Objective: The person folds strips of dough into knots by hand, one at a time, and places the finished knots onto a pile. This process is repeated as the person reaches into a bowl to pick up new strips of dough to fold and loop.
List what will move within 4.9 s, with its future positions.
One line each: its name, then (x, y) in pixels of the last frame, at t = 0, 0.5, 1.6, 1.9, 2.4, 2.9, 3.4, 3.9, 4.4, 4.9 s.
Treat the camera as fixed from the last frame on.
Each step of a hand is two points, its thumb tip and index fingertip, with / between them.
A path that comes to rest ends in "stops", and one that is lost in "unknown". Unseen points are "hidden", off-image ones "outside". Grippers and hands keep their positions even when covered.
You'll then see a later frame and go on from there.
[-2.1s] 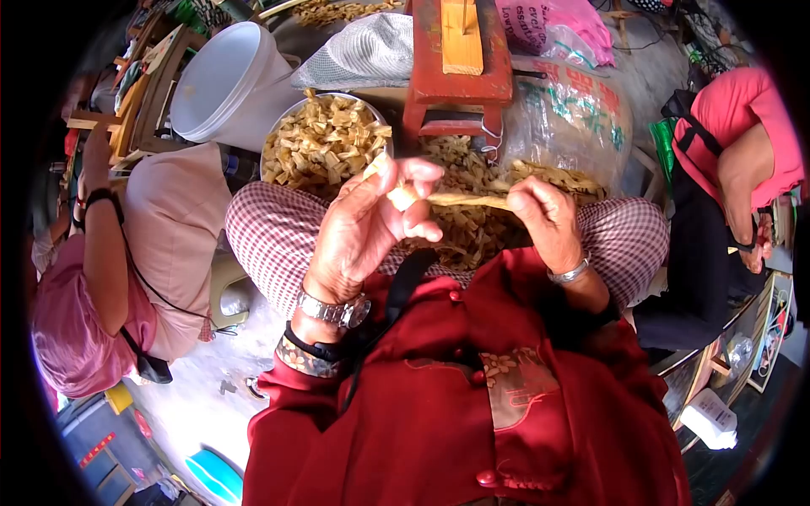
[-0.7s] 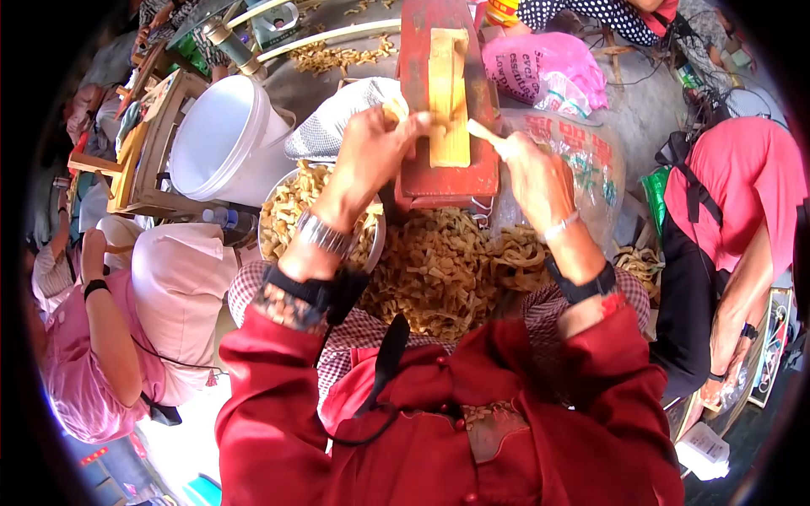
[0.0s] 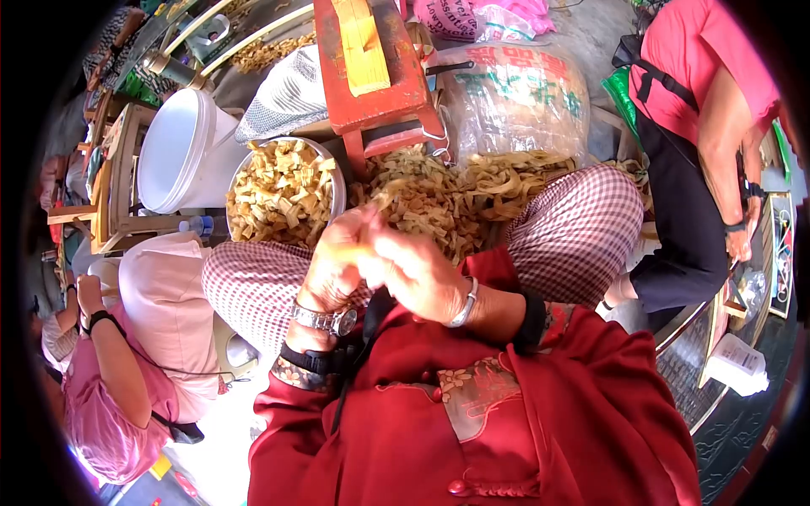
pale yellow dough strip: (361, 247) (390, 232) (364, 246) (377, 259) (377, 230) (366, 244) (374, 291) (376, 297) (394, 250) (386, 231)
left hand: (379, 223)/(387, 232) (392, 245)/(387, 255) (393, 250)/(400, 215) (332, 237)/(381, 236) (335, 221)/(361, 222) (318, 234)/(318, 232) (304, 239)/(340, 212) (372, 287)/(403, 293) (397, 264)/(407, 248) (373, 214)/(375, 208)
right hand: (366, 264)/(368, 263) (393, 207)/(390, 211) (392, 227)/(393, 215) (423, 217)/(412, 219) (415, 227)/(421, 214) (408, 244)/(419, 247) (402, 284)/(410, 277) (402, 273)/(392, 262) (394, 255)/(374, 208) (395, 263)/(400, 244)

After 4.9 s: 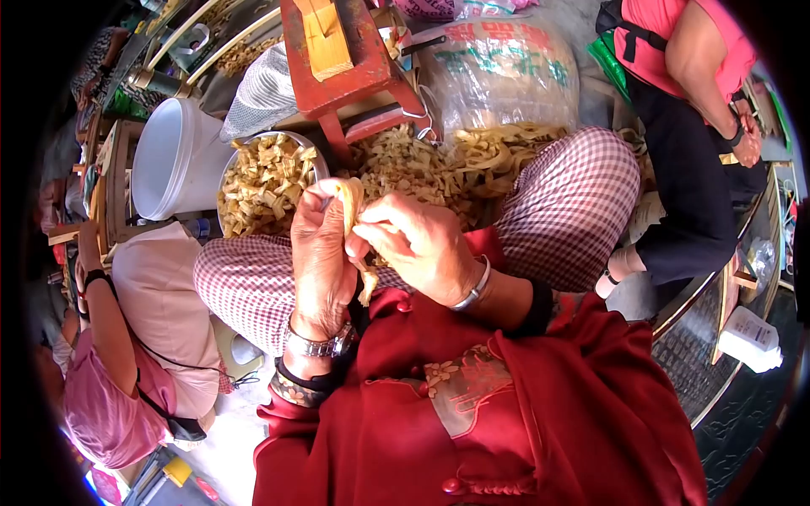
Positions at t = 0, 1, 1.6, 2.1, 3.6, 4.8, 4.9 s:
pale yellow dough strip: (351, 209) (358, 206) (360, 210) (353, 211) (387, 190) (357, 128) (335, 79)
left hand: (338, 192)/(342, 187) (361, 211)/(366, 203) (362, 211)/(363, 207) (357, 208)/(347, 197) (377, 230)/(368, 190) (336, 153)/(330, 149) (312, 100)/(307, 97)
right hand: (361, 240)/(363, 220) (379, 225)/(366, 209) (374, 219)/(377, 211) (363, 221)/(362, 209) (371, 211)/(375, 224) (373, 112)/(369, 111) (360, 61)/(354, 61)

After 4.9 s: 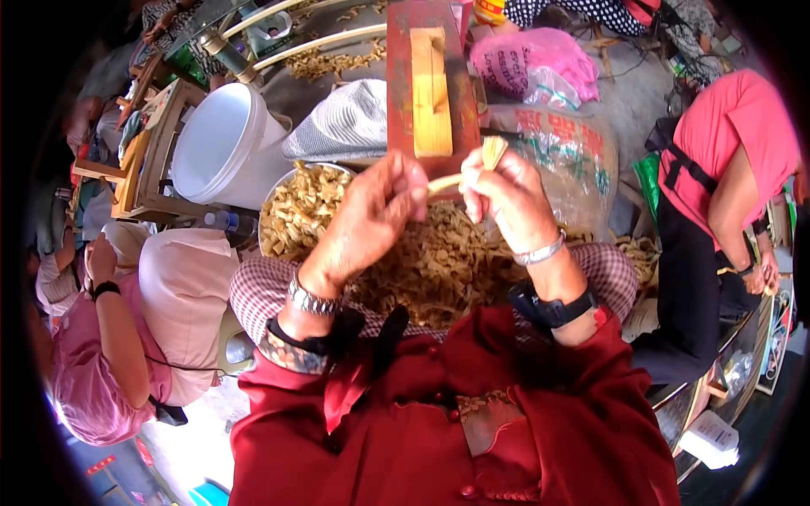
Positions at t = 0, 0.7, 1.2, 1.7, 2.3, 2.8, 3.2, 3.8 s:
pale yellow dough strip: (448, 182) (444, 86) (435, 104) (434, 101) (435, 96) (402, 133) (429, 228) hidden
left hand: (422, 194)/(420, 189) (419, 80)/(415, 82) (424, 107)/(420, 94) (421, 105)/(419, 98) (421, 89)/(419, 93) (392, 137)/(391, 134) (419, 230)/(423, 221) (410, 236)/(411, 227)
right hand: (473, 173)/(466, 168) (464, 80)/(463, 82) (458, 123)/(461, 130) (454, 99)/(452, 102) (458, 94)/(448, 97) (494, 104)/(492, 99) (513, 206)/(508, 205) (512, 279)/(520, 271)

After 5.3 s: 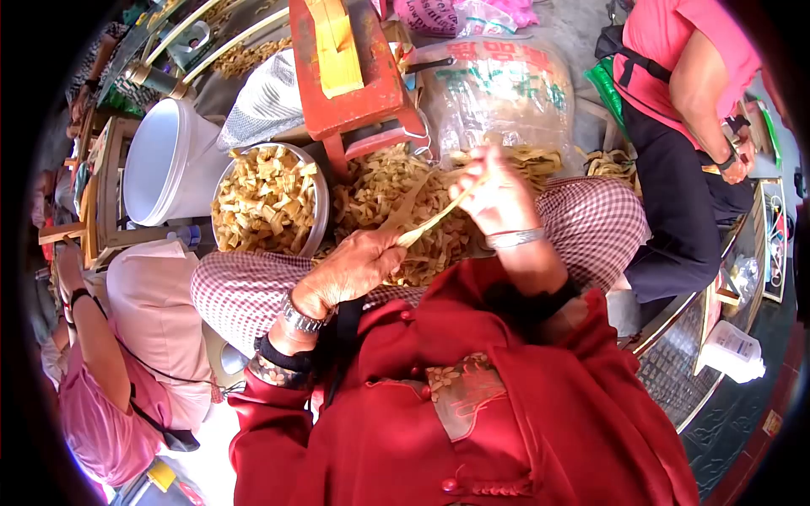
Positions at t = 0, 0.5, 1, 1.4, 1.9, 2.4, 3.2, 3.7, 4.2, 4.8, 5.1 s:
pale yellow dough strip: (430, 223) (460, 158) (382, 229) (361, 228) (368, 240) (404, 226) (374, 192) (330, 86) (377, 32) (347, 208) (361, 173)
left hand: (397, 252)/(400, 253) (365, 176)/(357, 171) (353, 203)/(362, 228) (358, 227)/(358, 219) (354, 232)/(364, 185) (368, 200)/(408, 195) (363, 174)/(367, 179) (281, 82)/(286, 84) (282, 50)/(288, 53) (344, 159)/(370, 169) (351, 180)/(359, 180)
right hand: (501, 146)/(473, 153) (625, 97)/(589, 86) (402, 177)/(384, 180) (355, 214)/(358, 202) (376, 214)/(369, 219) (396, 186)/(400, 171) (385, 196)/(392, 197) (368, 83)/(388, 96) (383, 28)/(395, 36) (330, 285)/(336, 271) (351, 137)/(342, 142)

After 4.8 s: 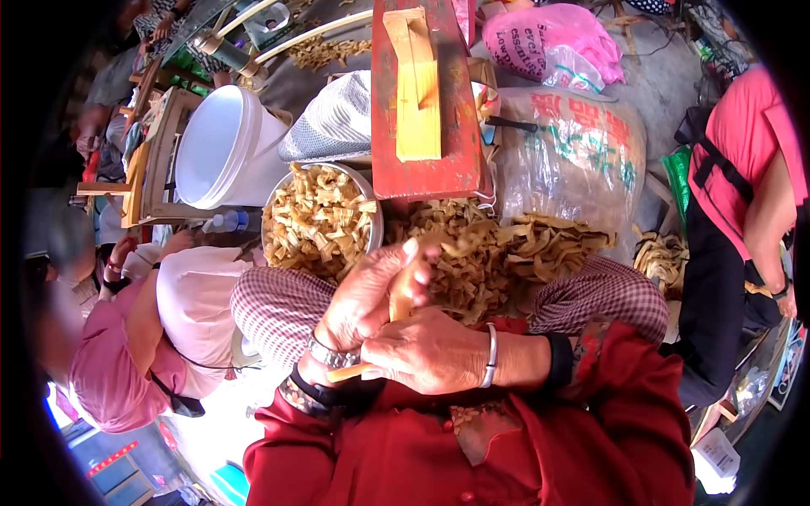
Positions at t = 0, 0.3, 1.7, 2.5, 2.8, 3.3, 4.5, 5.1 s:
pale yellow dough strip: (401, 301) (422, 274) (409, 263) (402, 258) (401, 257) (420, 63) (409, 262) (397, 279)
left hand: (407, 246)/(431, 257) (411, 280)/(418, 280) (322, 237)/(385, 236) (374, 236)/(389, 245) (366, 244)/(370, 237) (374, 52)/(382, 61) (393, 264)/(397, 267) (376, 278)/(369, 238)
right hand: (371, 371)/(379, 359) (419, 236)/(409, 232) (445, 255)/(457, 255) (421, 260)/(427, 254) (421, 255)/(432, 262) (463, 61)/(473, 74) (410, 232)/(409, 241) (408, 270)/(408, 262)

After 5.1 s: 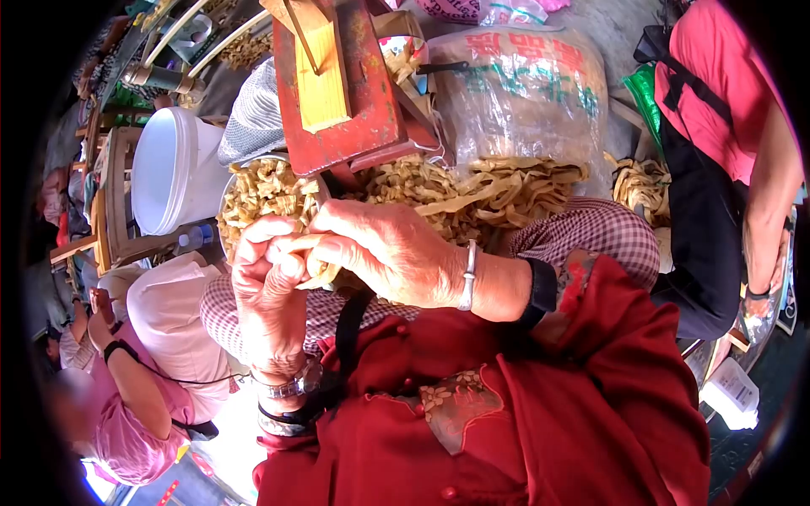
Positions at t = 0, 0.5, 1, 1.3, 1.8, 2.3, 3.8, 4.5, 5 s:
pale yellow dough strip: (314, 259) (344, 267) (322, 241) (331, 215) (274, 93) (322, 71) (328, 306) (332, 265) (323, 225)
left hand: (287, 264)/(280, 223) (331, 244)/(333, 199) (223, 237)/(275, 217) (291, 206)/(314, 208) (221, 97)/(229, 104) (252, 100)/(261, 114) (322, 275)/(310, 270) (303, 232)/(333, 197) (226, 216)/(279, 207)
right hand: (321, 247)/(326, 238) (336, 235)/(333, 209) (362, 240)/(380, 231) (351, 225)/(361, 219) (310, 82)/(347, 89) (348, 80)/(366, 90) (315, 272)/(329, 271) (330, 228)/(330, 200) (374, 204)/(394, 200)

